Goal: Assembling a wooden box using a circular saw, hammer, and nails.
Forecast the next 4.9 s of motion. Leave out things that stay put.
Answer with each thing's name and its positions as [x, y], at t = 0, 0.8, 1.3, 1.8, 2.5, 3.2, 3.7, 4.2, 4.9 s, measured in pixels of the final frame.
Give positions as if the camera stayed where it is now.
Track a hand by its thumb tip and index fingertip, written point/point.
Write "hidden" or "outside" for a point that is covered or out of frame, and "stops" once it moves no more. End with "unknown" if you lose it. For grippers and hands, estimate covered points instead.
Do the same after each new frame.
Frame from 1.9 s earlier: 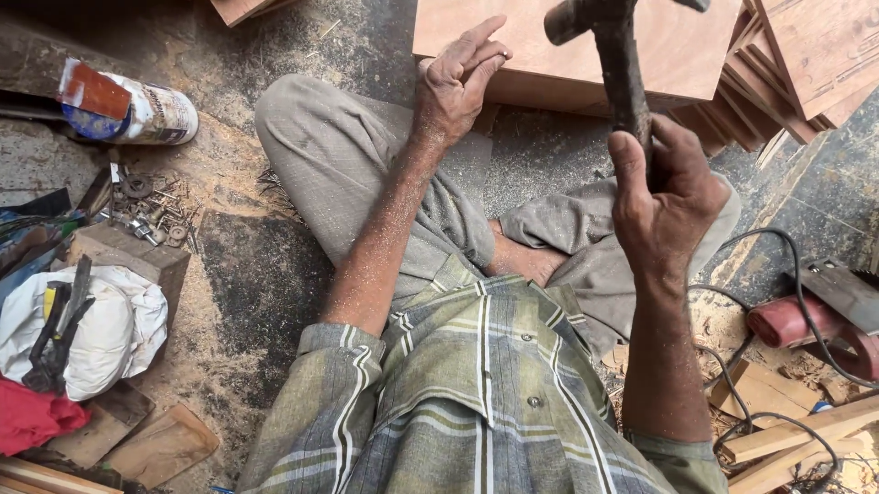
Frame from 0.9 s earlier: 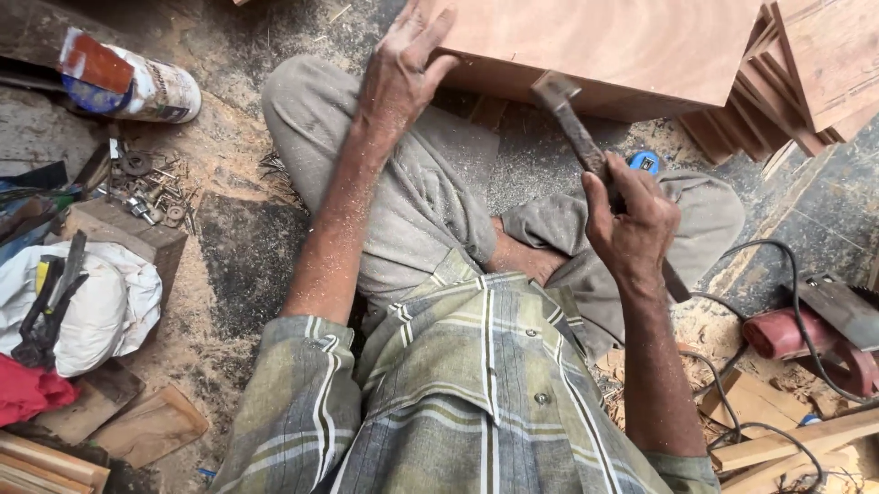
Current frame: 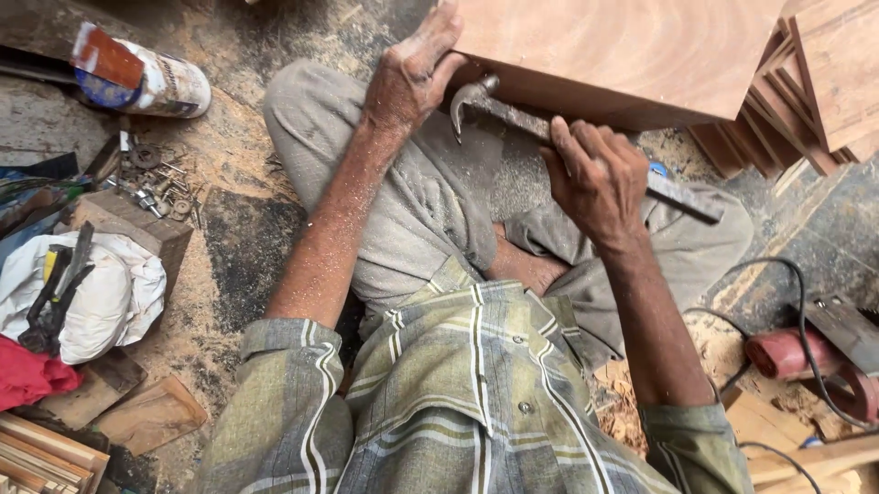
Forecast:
claw hammer: [570, 141] [677, 105] [689, 113] [589, 138] [658, 353] [733, 421] stops
plywood box: [611, 52] [584, 43] [586, 44] [610, 48] [581, 56] outside [630, 21] [671, 52] [618, 89]
left hand: [463, 62]/[462, 25] [456, 65]/[456, 31] [459, 56]/[459, 26] [456, 61]/[456, 33] [446, 7]/outside [583, 49]/outside outside [633, 133]/[663, 70] [512, 106]/[531, 75]
right hand: [544, 145]/[555, 124] [665, 155]/[682, 115] [660, 152]/[703, 119] [578, 146]/[599, 123] [657, 320]/[674, 326] [713, 112]/[713, 95] [714, 91]/[717, 98] [707, 133]/[724, 106] [695, 128]/[709, 105]

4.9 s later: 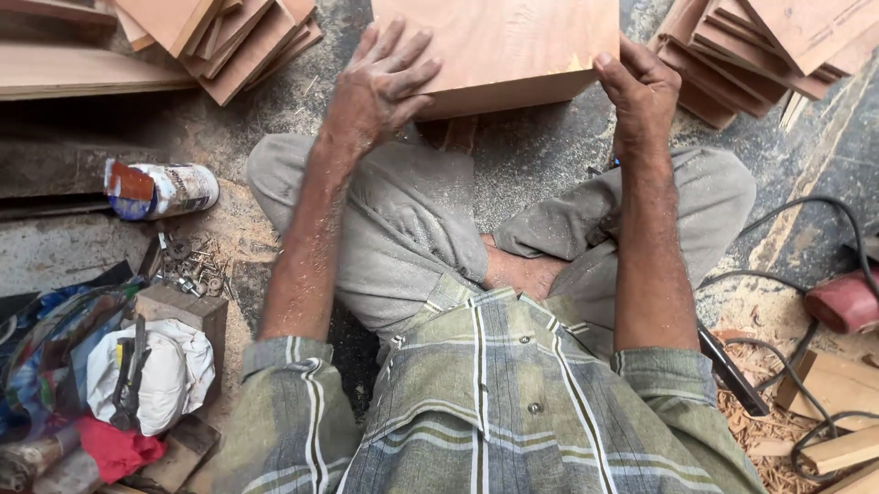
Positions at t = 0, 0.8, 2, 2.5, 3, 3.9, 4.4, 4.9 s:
claw hammer: [717, 357] [664, 316] [673, 304] [677, 296] [669, 296] [653, 218] [689, 114] [656, 125]
small nail: hidden hidden hidden [413, 79] [455, 41] [584, 47] stops
left hand: [429, 98]/[435, 64] [294, 233]/[300, 230] [305, 254]/[295, 254] [406, 82]/[401, 75] [439, 34]/[453, 35] [577, 48]/outside [579, 56]/[586, 15] [576, 51]/[588, 22]
right hand: [603, 60]/[614, 32] [611, 228]/[627, 214] [666, 269]/[702, 278] [673, 264]/[709, 277] [672, 268]/[702, 275] [643, 237]/[637, 256] [669, 147]/[691, 135] [654, 143]/[673, 136]

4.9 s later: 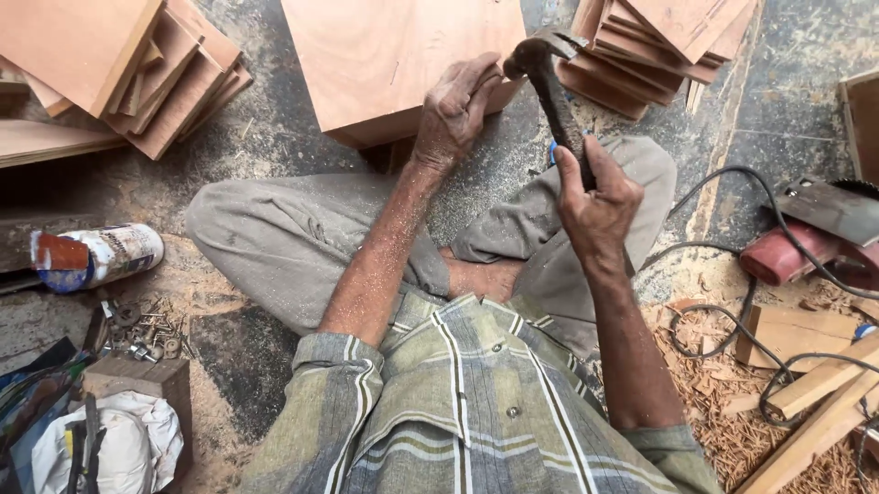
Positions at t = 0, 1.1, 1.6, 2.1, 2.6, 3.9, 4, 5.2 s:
claw hammer: [566, 130] [606, 82] [576, 123] [574, 196] [589, 236] [601, 241] [600, 245] [468, 100]
small nail: [394, 71] [394, 71] [394, 71] [394, 71] hidden [390, 78] [387, 80] [409, 89]
left hand: [490, 74]/[494, 48] [474, 86]/[477, 80] [473, 85]/[471, 85] [448, 103]/[462, 96] [395, 61]/[394, 57] [383, 80]/[381, 66] [384, 80]/[383, 66] [398, 92]/[395, 56]
right hand: [573, 144]/[588, 135] [592, 121]/[602, 111] [569, 138]/[587, 128] [572, 201]/[568, 201] [581, 249]/[585, 247] [588, 259]/[610, 252] [590, 259]/[612, 252] [521, 121]/[528, 110]

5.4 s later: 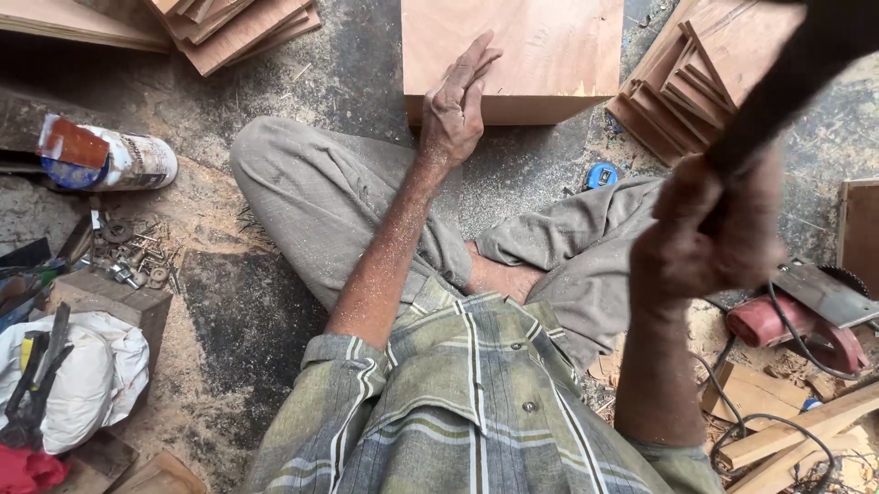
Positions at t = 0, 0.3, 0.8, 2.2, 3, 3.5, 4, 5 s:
claw hammer: [769, 110] [604, 126] [590, 125] [789, 395] [789, 395] [789, 395] [789, 395] [695, 354]
plywood box: [511, 55] [511, 55] [511, 55] outside [597, 27] [579, 38] [552, 89] [552, 89]
left hand: [474, 80]/[487, 32] [467, 82]/[481, 36] [462, 83]/[480, 38] outside [467, 81]/[407, 42] [431, 4]/outside [257, 144]/[243, 127] [264, 174]/[258, 178]
right hand: [674, 167]/[696, 137] [578, 148]/[591, 139] [568, 149]/[592, 128] [595, 72]/[636, 45] [682, 111]/[692, 103] [643, 117]/[654, 101] [609, 188]/[598, 210] [623, 283]/[629, 284]

